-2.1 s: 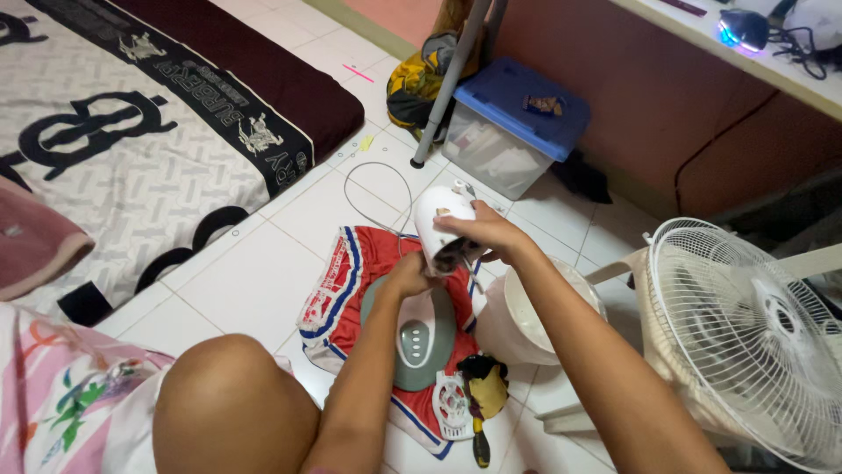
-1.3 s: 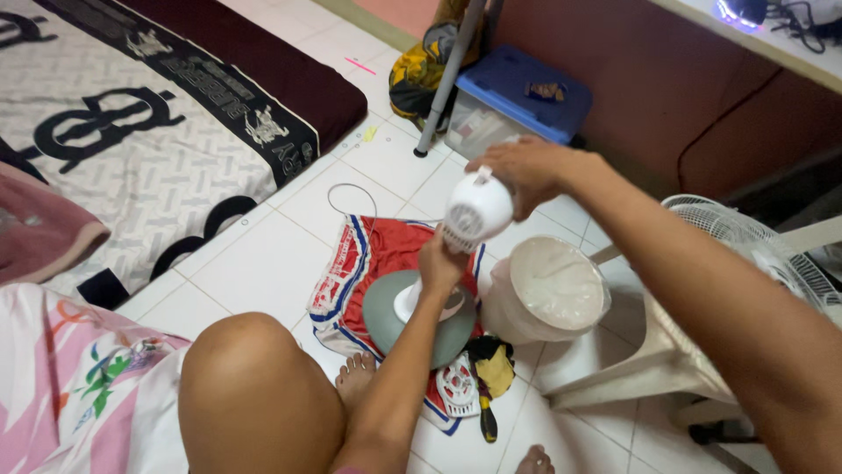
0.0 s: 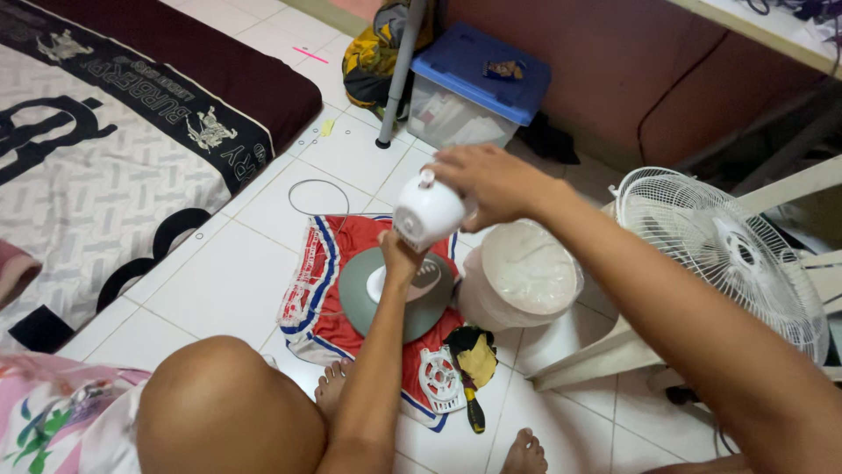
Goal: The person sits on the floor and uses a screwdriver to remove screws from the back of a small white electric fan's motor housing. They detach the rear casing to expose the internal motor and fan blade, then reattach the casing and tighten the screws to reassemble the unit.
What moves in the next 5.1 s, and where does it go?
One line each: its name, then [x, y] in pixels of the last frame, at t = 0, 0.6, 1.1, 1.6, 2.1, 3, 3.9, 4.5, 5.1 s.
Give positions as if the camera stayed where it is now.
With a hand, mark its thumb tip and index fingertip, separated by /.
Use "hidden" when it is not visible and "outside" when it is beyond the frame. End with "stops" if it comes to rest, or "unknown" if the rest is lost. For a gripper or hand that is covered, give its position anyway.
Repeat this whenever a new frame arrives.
yellow and black screwdriver: [472, 404] [472, 404] [472, 404] [472, 404] [472, 404] [474, 410] [506, 350] [494, 330] [490, 326]
left hand: [435, 239]/[421, 229] [421, 235]/[403, 229] [423, 241]/[387, 232] [429, 251]/[404, 240] [432, 263]/[421, 249] [408, 274]/[388, 254] [399, 240]/[446, 234] [398, 233]/[444, 229] [399, 229]/[442, 229]
right hand: [468, 230]/[425, 170] [458, 219]/[402, 204] [424, 255]/[434, 180] [441, 266]/[463, 196] [438, 269]/[469, 201] [455, 409]/[472, 398] [494, 349]/[479, 351] [485, 331]/[471, 333] [481, 326]/[467, 328]

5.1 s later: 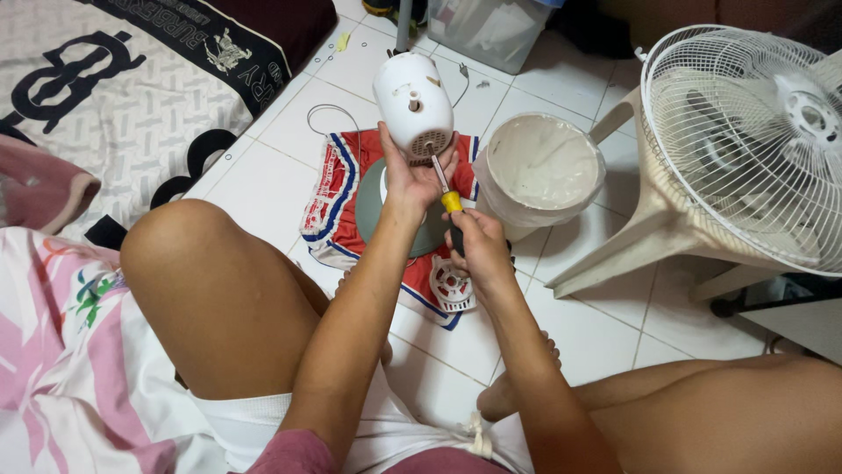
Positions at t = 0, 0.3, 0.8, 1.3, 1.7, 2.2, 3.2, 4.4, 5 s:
yellow and black screwdriver: [451, 203] [453, 201] [464, 203] [461, 190] [458, 186] [455, 180] [456, 178] [442, 183] [437, 197]
left hand: [376, 125]/[430, 126] [379, 126]/[442, 131] [405, 87]/[422, 127] [402, 74]/[418, 139] [401, 72]/[420, 132] [400, 66]/[420, 124] [406, 67]/[425, 131] [426, 149]/[442, 168] [450, 162]/[469, 166]
right hand: [458, 213]/[446, 218] [458, 212]/[447, 217] [463, 212]/[452, 217] [458, 199]/[447, 209] [455, 193]/[445, 205] [455, 184]/[447, 199] [459, 186]/[448, 192] [448, 206]/[465, 179] [474, 207]/[448, 214]

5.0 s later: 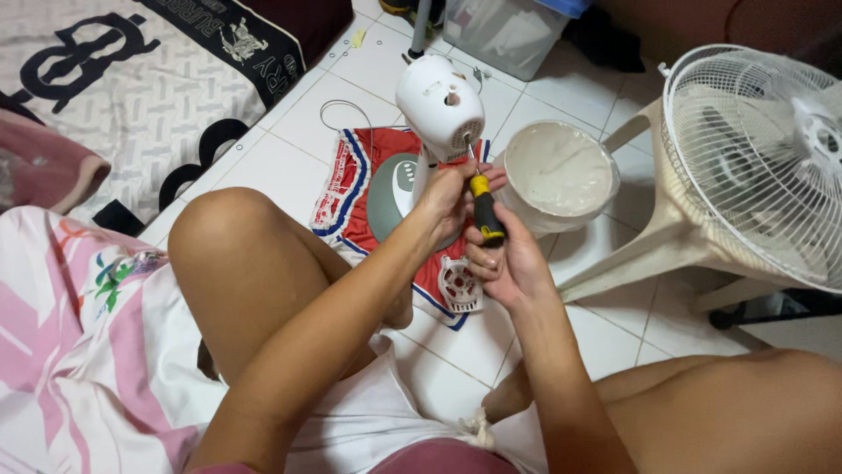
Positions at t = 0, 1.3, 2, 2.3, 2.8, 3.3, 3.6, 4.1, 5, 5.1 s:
yellow and black screwdriver: [480, 188] [481, 181] [490, 186] [490, 187] [493, 186] [499, 184] [490, 189] [498, 191] [491, 199] [490, 199]
left hand: [470, 161]/[488, 166] [424, 86]/[463, 125] [427, 90]/[459, 120] [414, 113]/[453, 138] [471, 154]/[481, 164] [482, 146]/[485, 164] [469, 150]/[482, 159] [478, 149]/[486, 163] [470, 153]/[484, 161] [468, 152]/[485, 160]
right hand: [499, 205]/[472, 211] [481, 218]/[495, 195] [496, 220]/[508, 192] [483, 210]/[506, 195] [496, 222]/[507, 176] [503, 205]/[518, 185] [505, 203]/[517, 196] [495, 216]/[516, 199] [520, 208]/[496, 217] [516, 208]/[494, 216]

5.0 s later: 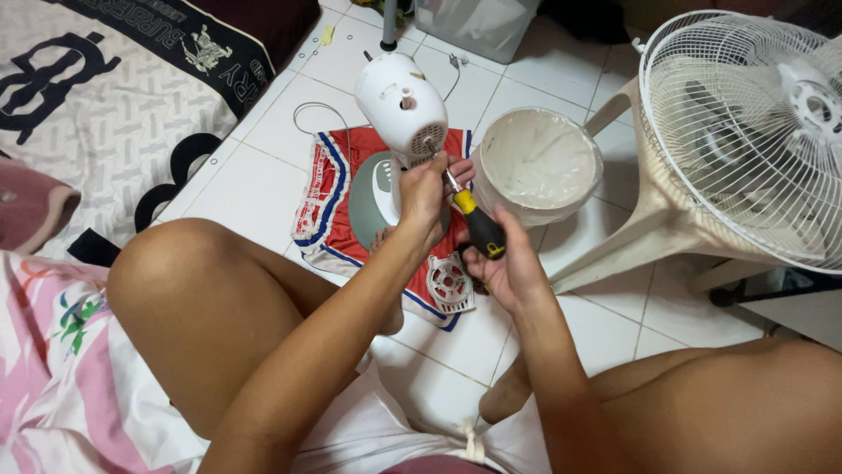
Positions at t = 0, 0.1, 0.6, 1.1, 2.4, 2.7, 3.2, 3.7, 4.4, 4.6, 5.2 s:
yellow and black screwdriver: [466, 203] [464, 203] [466, 203] [468, 201] [469, 206] [466, 210] [470, 208] [466, 213] [474, 217] [495, 218] [461, 173]
left hand: [441, 152]/[459, 159] [439, 153]/[459, 158] [438, 150]/[455, 159] [451, 153]/[460, 164] [448, 158]/[461, 163] [446, 158]/[462, 162] [446, 157]/[460, 163] [439, 161]/[458, 165] [442, 162]/[452, 164] [389, 149]/[405, 185] [392, 99]/[402, 123]
right hand: [497, 210]/[474, 221] [492, 211]/[470, 221] [488, 216]/[483, 214] [466, 233]/[481, 208] [470, 238]/[486, 214] [465, 233]/[492, 209] [472, 234]/[487, 216] [500, 220]/[470, 228] [478, 241]/[487, 223] [509, 238]/[498, 229] [433, 169]/[435, 168]

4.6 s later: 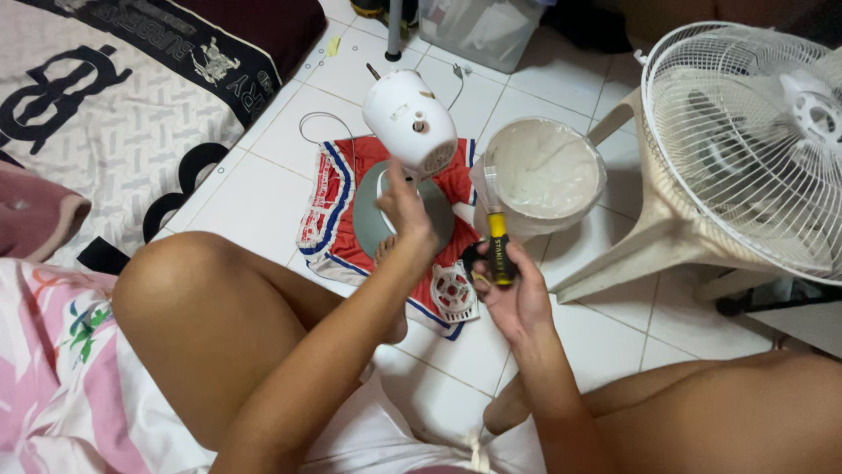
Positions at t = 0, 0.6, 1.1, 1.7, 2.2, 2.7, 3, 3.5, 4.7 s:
white fan motor housing on grey-green base: [410, 124] [410, 130] [407, 130] [409, 131] [411, 131] [410, 135] [409, 133] [396, 134] [393, 133]
yellow and black screwdriver: [497, 228] [464, 183] [462, 171] [462, 172] [462, 174] [474, 175] [475, 138] [405, 110] [403, 110]
left hand: [393, 160]/[408, 195] [396, 112]/[406, 135] stops
right hand: [511, 247]/[500, 239] [436, 179]/[438, 178] [433, 170]/[438, 173] [436, 172]/[438, 178] [434, 178]/[440, 177] [451, 165]/[454, 179] [435, 139]/[446, 131] [402, 127]/[409, 118] [404, 131]/[405, 123]

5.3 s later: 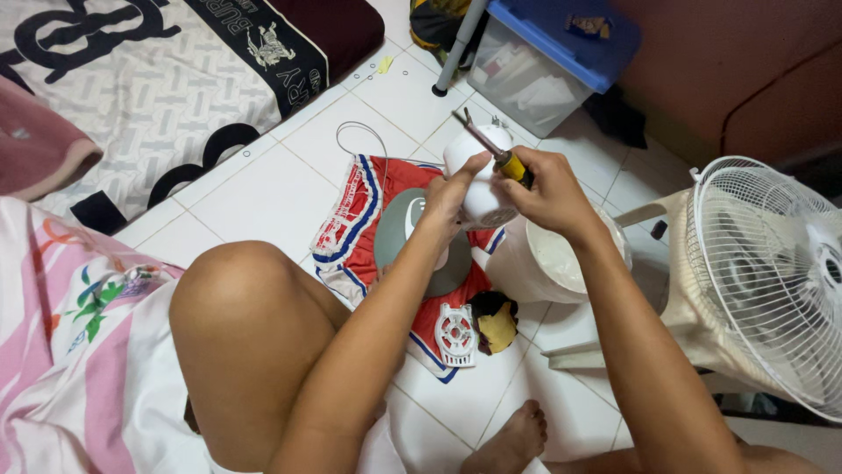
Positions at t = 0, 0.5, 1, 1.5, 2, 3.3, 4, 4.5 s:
yellow and black screwdriver: [509, 165] [504, 171] [499, 176] [496, 179] [499, 171] [511, 299] stops
right hand: [500, 184]/[503, 174] [503, 186]/[503, 174] [503, 191]/[502, 176] [506, 196]/[500, 177] [509, 188]/[499, 170] [518, 305]/[501, 298] [519, 296]/[503, 297] [520, 296]/[503, 300]

